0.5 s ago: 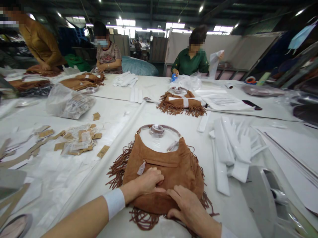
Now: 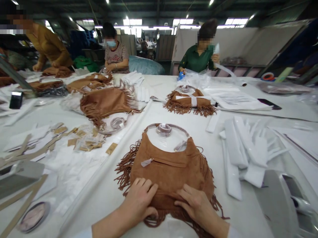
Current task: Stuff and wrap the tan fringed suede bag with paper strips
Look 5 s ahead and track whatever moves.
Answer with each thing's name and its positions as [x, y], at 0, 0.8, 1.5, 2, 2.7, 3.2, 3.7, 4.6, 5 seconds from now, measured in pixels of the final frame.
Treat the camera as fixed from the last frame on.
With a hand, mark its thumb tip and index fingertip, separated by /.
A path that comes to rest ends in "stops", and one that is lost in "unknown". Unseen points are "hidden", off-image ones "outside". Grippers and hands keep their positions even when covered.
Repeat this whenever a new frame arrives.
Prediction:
tan fringed suede bag: [168, 173] [170, 177] [172, 179] [171, 181] [173, 183] stops
left hand: [160, 211]/[158, 186] [169, 223]/[166, 203] [166, 210]/[166, 213] [161, 205]/[164, 208] [162, 206]/[164, 209] [167, 216]/[167, 212] [154, 211]/[150, 198] [150, 195]/[145, 189] [163, 190]/[155, 186]
right hand: [177, 201]/[178, 198] [180, 209]/[181, 203] [184, 213]/[181, 217] [186, 213]/[194, 214] [186, 226]/[189, 209] [184, 218]/[182, 220] [184, 206]/[192, 209] [185, 200]/[193, 205] [191, 200]/[195, 209]

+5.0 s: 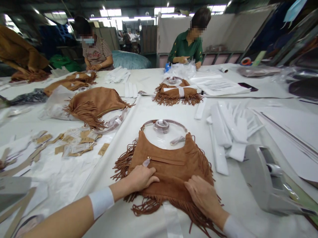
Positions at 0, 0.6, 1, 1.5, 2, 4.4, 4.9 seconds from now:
tan fringed suede bag: [168, 172] [167, 171] [165, 171] [160, 169] [159, 169] hidden hidden
translucent paper band: [171, 219] [171, 219] [171, 219] [171, 219] [171, 219] [161, 130] [161, 140]
left hand: [159, 179]/[152, 177] [161, 176]/[153, 173] [144, 172]/[142, 171] [138, 174]/[135, 177] [152, 179]/[157, 180] unknown
right hand: [185, 182]/[190, 189] [186, 177]/[189, 180] [188, 178]/[193, 177] [180, 170]/[182, 170] [179, 171]/[182, 171] [165, 135]/[164, 139] [217, 125]/[217, 124]

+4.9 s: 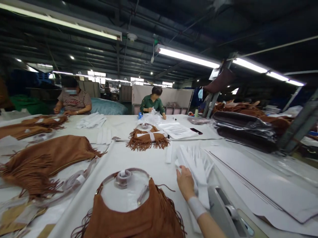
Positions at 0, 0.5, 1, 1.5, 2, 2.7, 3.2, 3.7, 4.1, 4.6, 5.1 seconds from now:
tan fringed suede bag: hidden [128, 235] outside outside outside outside [128, 237] [129, 237] outside outside outside
white padding strip: hidden [186, 165] [139, 234] [145, 205] [158, 236] outside outside outside outside outside outside
white padding strip: hidden [182, 155] [89, 210] [129, 194] [139, 235] outside outside [157, 171] [163, 165] stops
right hand: [178, 169]/[178, 167] [187, 170]/[189, 165] [155, 229]/[151, 226] [156, 220]/[152, 217] [155, 229]/[151, 232] [119, 220]/[114, 217] [104, 219]/[106, 221] [144, 182]/[145, 179] outside outside outside

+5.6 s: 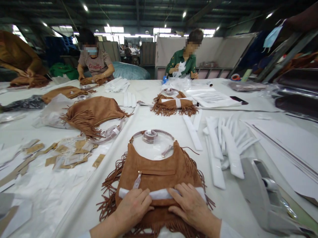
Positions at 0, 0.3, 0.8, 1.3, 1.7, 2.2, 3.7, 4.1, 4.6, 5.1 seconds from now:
white padding strip: [161, 194] [160, 194] [160, 191] [159, 188] stops
translucent paper band: hidden hidden hidden hidden hidden hidden [153, 143] [153, 172] [155, 176] [156, 177]
left hand: [151, 206]/[148, 200] [154, 201]/[154, 192] [156, 191]/[151, 195] [154, 186]/[151, 191] [145, 189]/[142, 189] [154, 198]/[158, 195] [155, 197]/[158, 191] [155, 198]/[158, 193] [154, 197]/[156, 194] [156, 200]/[161, 195]
right hand: [170, 208]/[168, 191] [168, 201]/[169, 195] [167, 192]/[170, 196] [164, 186]/[160, 188] [163, 185]/[158, 186] [163, 185]/[158, 186] [152, 136]/[154, 139] [161, 180]/[157, 181] [165, 198]/[156, 194] [162, 187]/[157, 185]

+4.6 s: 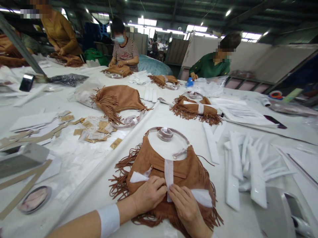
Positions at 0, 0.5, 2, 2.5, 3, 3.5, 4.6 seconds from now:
translucent paper band: [169, 175] [170, 176] [173, 143] [170, 175] [171, 174] [171, 175] [169, 182]
left hand: [164, 194]/[166, 191] [166, 198]/[171, 195] [167, 194]/[168, 191] [166, 194]/[169, 194] [169, 198]/[172, 195] [170, 200]/[168, 198] [166, 204]/[171, 203]
right hand: [176, 198]/[168, 192] [175, 188]/[170, 183] [172, 136]/[173, 140] [181, 190]/[169, 185] unknown

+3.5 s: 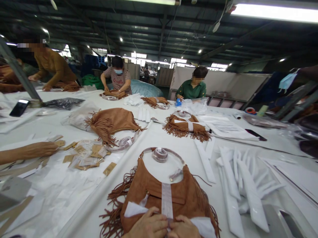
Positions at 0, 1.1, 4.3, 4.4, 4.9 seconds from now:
translucent paper band: [167, 201] [165, 210] [167, 208] [166, 207] [167, 202]
left hand: [168, 234]/[165, 232] outside/[169, 237] outside/[168, 220] outside/[167, 212] [163, 225]/[169, 206]
right hand: [172, 215]/[167, 216] [181, 222]/[177, 221] unknown

